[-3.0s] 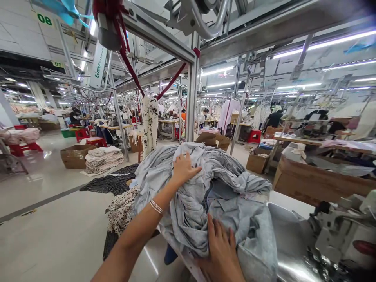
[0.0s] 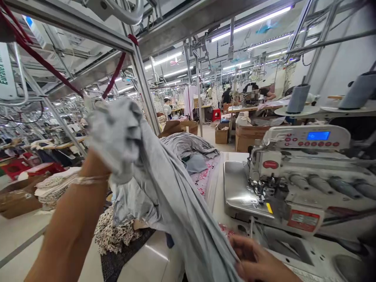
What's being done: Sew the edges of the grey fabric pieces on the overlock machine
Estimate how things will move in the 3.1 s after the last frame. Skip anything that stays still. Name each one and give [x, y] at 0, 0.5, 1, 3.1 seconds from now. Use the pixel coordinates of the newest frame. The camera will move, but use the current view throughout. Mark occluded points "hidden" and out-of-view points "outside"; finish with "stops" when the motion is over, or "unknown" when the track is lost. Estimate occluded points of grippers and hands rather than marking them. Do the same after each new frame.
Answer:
grey fabric piece: [167, 192] [181, 202] [225, 218] [234, 208]

